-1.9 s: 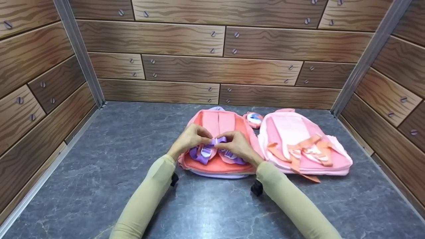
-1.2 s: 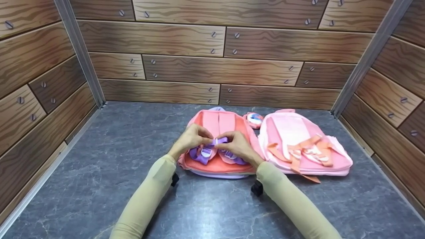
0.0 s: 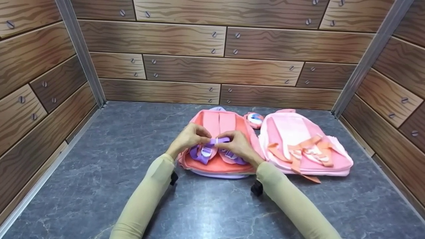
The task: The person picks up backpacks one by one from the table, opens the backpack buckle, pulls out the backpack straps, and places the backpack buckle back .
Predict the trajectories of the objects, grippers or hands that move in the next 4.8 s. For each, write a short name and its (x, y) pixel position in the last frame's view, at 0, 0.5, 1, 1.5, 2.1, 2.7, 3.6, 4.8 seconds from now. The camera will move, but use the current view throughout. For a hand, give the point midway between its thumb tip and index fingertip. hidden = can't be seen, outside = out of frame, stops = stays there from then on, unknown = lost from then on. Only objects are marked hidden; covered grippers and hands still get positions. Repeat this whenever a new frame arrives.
purple backpack strap: (220, 140) (220, 141) (221, 141) (221, 140) (222, 140) (223, 138) (225, 144) (231, 144)
right hand: (223, 144) (222, 145) (223, 145) (222, 145) (222, 144) (223, 143) (235, 135) (246, 134)

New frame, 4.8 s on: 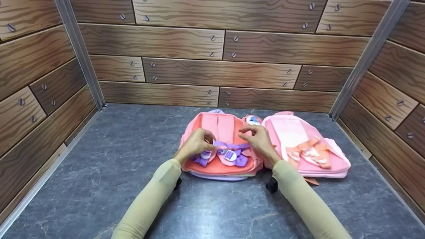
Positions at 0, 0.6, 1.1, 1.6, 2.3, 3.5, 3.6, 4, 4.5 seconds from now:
purple backpack strap: (229, 146) (221, 145) (219, 145) (218, 146) (217, 144) (221, 143) (221, 143) (222, 142) (224, 141)
white plastic strap buckle: (214, 143) (215, 143) (215, 142) (216, 143) (218, 140) (224, 141) (224, 141) (226, 140) (228, 139)
right hand: (245, 136) (230, 143) (223, 148) (223, 149) (224, 144) (228, 144) (228, 144) (229, 143) (232, 143)

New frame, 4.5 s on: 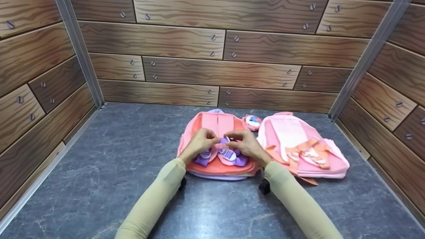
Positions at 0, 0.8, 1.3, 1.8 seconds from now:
white plastic strap buckle: (228, 139) (237, 137) (240, 138) (244, 137)
right hand: (231, 143) (240, 140) (243, 141) (245, 140)

